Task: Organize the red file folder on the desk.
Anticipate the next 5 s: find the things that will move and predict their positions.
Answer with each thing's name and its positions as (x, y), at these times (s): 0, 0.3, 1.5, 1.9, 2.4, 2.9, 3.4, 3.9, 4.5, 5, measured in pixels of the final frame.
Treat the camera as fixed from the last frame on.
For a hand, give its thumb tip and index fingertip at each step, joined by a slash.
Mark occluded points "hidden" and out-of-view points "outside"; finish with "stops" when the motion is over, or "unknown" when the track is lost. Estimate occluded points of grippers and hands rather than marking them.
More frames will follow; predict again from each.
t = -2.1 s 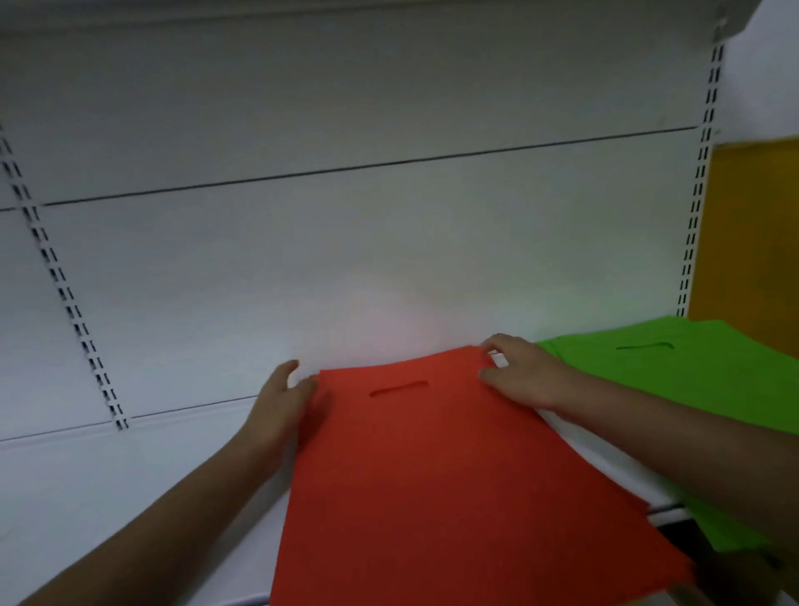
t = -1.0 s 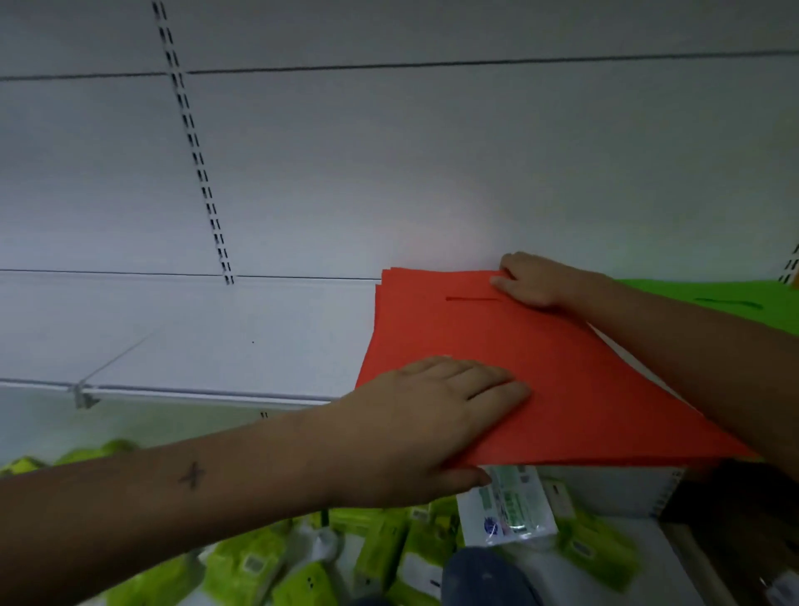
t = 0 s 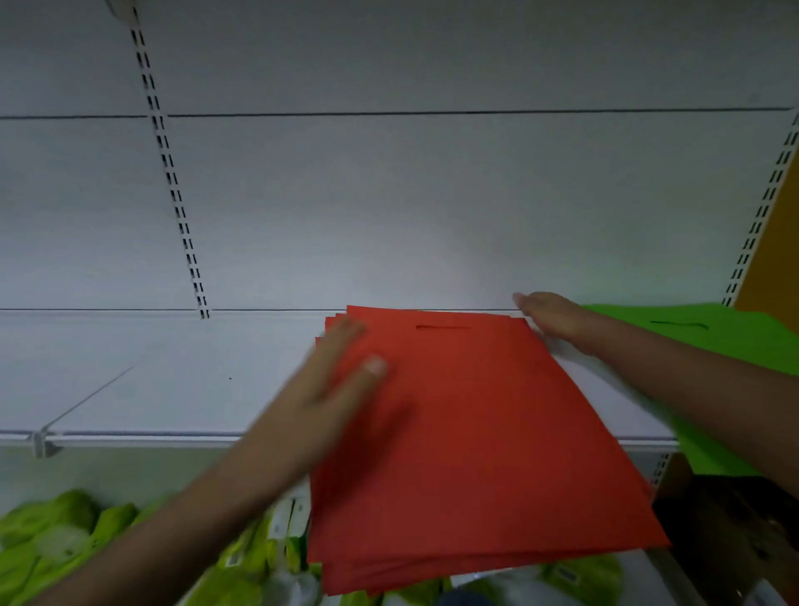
stack of red non-woven bags: (462, 425) (463, 406) (463, 393) (468, 401) (475, 392) (469, 384) (454, 382) (458, 376) (452, 387) (468, 397)
left hand: (389, 358)/(373, 309) (388, 318)/(393, 329) (394, 312)/(397, 322) (388, 321)/(378, 316) (468, 479)/(480, 427) (523, 487)/(538, 444) (487, 453)/(479, 426) (517, 489)/(495, 369) (358, 297)/(362, 309) (410, 321)/(400, 324)
right hand: (513, 295)/(516, 309) (504, 291)/(495, 308) (486, 315)/(491, 311) (492, 312)/(501, 302) (486, 299)/(506, 302) (462, 296)/(469, 301) (433, 293)/(446, 316) (450, 295)/(462, 310) (515, 301)/(515, 287) (486, 328)/(499, 309)

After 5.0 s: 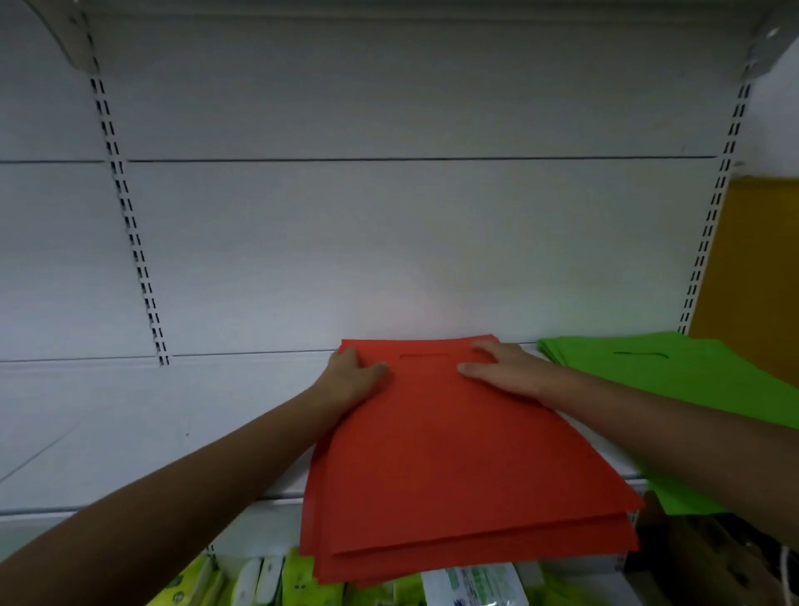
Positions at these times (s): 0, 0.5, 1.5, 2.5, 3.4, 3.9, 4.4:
stack of red non-woven bags: (443, 440) (433, 428) (435, 421) (435, 420) (421, 429) (416, 418) (430, 409)
left hand: (381, 363)/(372, 366) (336, 347)/(342, 359) (362, 370)/(367, 376) (328, 362)/(340, 368) (353, 388)/(340, 367) (429, 500)/(412, 428) (400, 442)/(415, 425)
right hand: (458, 367)/(470, 346) (484, 348)/(483, 340) (473, 393)/(477, 365) (487, 377)/(486, 361) (445, 470)/(430, 406) (433, 491)/(415, 427) (497, 448)/(467, 426)

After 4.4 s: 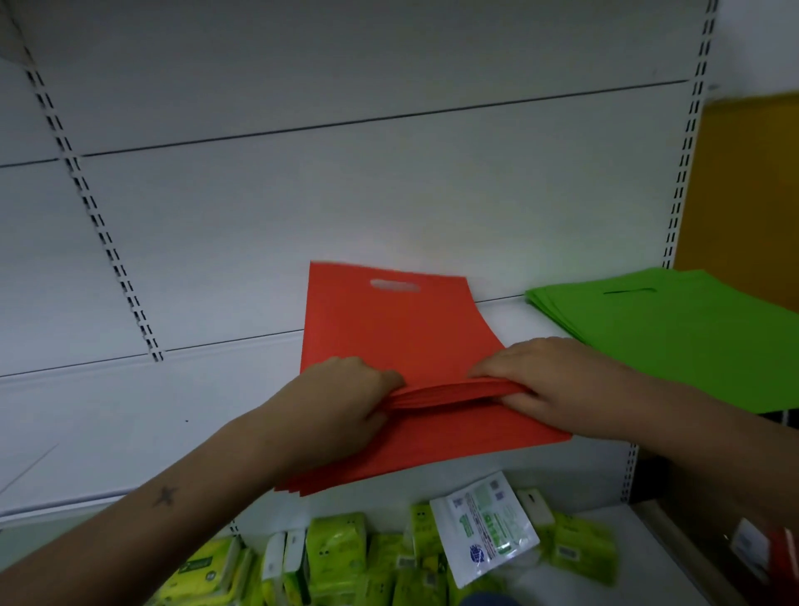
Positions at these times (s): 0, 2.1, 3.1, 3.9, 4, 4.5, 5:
stack of red non-woven bags: (406, 356) (417, 360) (420, 356) (414, 375) (411, 377) (411, 375) (422, 383)
left hand: (391, 399)/(405, 382) (374, 442)/(407, 402) (394, 397)/(404, 336) (324, 305)/(346, 320) (319, 305)/(342, 319) (339, 341)/(349, 357) (340, 357)/(350, 346)
right hand: (484, 392)/(454, 376) (463, 298)/(456, 297) (479, 284)/(473, 285) (464, 287)/(448, 311) (461, 286)/(446, 305) (492, 293)/(476, 308) (484, 352)/(480, 327)

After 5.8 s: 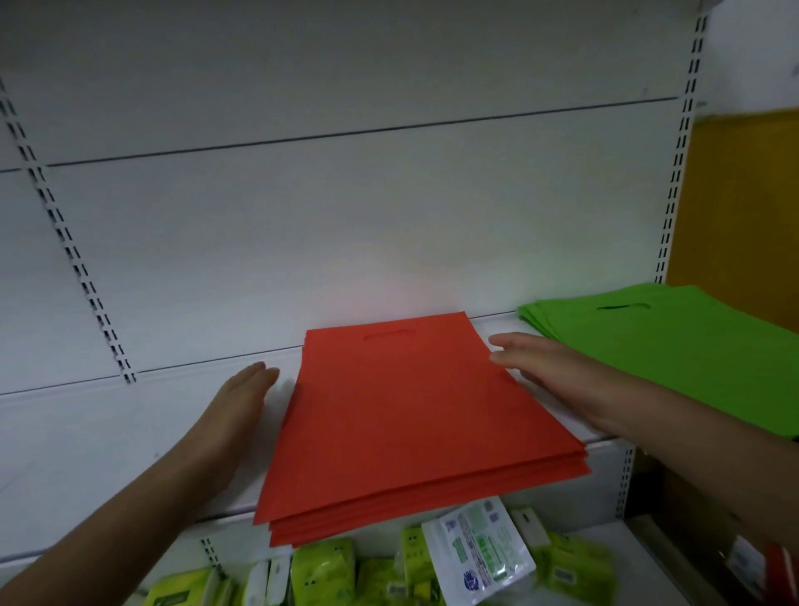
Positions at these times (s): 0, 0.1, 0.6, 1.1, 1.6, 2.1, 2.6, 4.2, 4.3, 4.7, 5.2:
stack of red non-woven bags: (407, 412) (409, 412) (410, 414) (413, 409) (417, 410) (427, 415) (435, 415) (443, 411) (435, 409) (434, 415) (418, 415)
left hand: (290, 364)/(281, 357) (346, 389)/(327, 365) (318, 360)/(306, 349) (309, 335)/(331, 351) (313, 375)/(334, 372) (378, 441)/(331, 367) (429, 510)/(424, 443) (288, 378)/(305, 367) (268, 368)/(288, 368) (292, 362)/(311, 357) (311, 371)/(330, 381)
right hand: (483, 361)/(472, 345) (457, 383)/(451, 356) (475, 381)/(471, 355) (450, 319)/(441, 334) (488, 338)/(471, 343) (453, 342)/(463, 322) (439, 310)/(459, 304) (469, 309)/(474, 324) (483, 321)/(472, 343) (506, 305)/(504, 316) (510, 333)/(493, 343)

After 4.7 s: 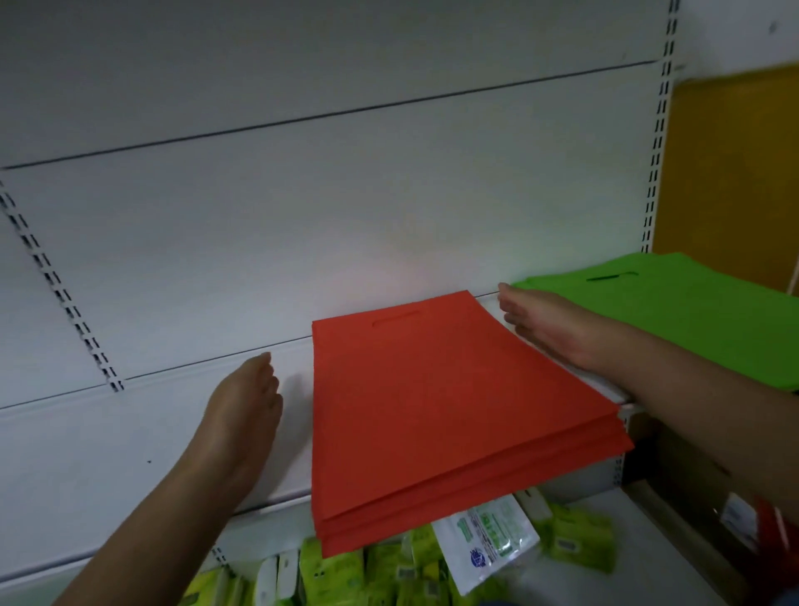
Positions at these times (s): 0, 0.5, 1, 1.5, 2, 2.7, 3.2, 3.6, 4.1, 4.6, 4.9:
stack of red non-woven bags: (431, 400) (415, 401) (402, 392) (403, 392) (399, 389) (397, 392) (398, 391) stops
left hand: (282, 357)/(302, 351) (303, 365)/(322, 373) (271, 380)/(274, 366) (336, 419)/(339, 363) (396, 511)/(390, 447) (385, 473)/(405, 423) (381, 482)/(404, 416) (391, 485)/(403, 426) (378, 463)/(395, 435) (408, 498)/(393, 450) (369, 480)/(386, 439)
right hand: (496, 284)/(494, 295) (501, 311)/(485, 323) (511, 336)/(488, 343) (494, 407)/(460, 351) (461, 468)/(427, 397) (460, 456)/(430, 432) (464, 457)/(431, 428) (485, 452)/(437, 424) (498, 432)/(442, 403) (476, 467)/(449, 432) (523, 473)/(453, 412)

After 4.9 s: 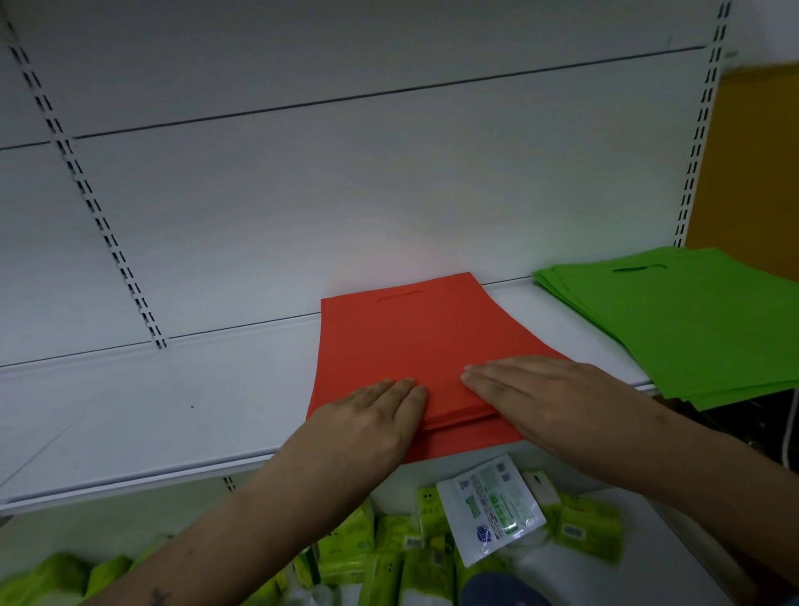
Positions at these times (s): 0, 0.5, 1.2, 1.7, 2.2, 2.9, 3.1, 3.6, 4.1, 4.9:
stack of red non-woven bags: (418, 356) (424, 363) (420, 362) (423, 366) (416, 361) (417, 351) (419, 353) (423, 353) (425, 365) (427, 371)
left hand: (389, 433)/(406, 400) (395, 440)/(416, 403) (401, 452)/(418, 401) (408, 447)/(425, 410) (402, 441)/(424, 405) (438, 452)/(433, 409) (440, 455)/(422, 404) (444, 440)/(430, 401) (313, 344)/(339, 345) (356, 329)/(333, 315)
right hand: (533, 443)/(470, 380) (518, 417)/(478, 382) (503, 423)/(478, 388) (496, 453)/(485, 393) (496, 439)/(480, 387) (497, 406)/(470, 381) (498, 413)/(472, 384) (499, 414)/(475, 380) (566, 293)/(529, 319) (489, 336)/(482, 309)

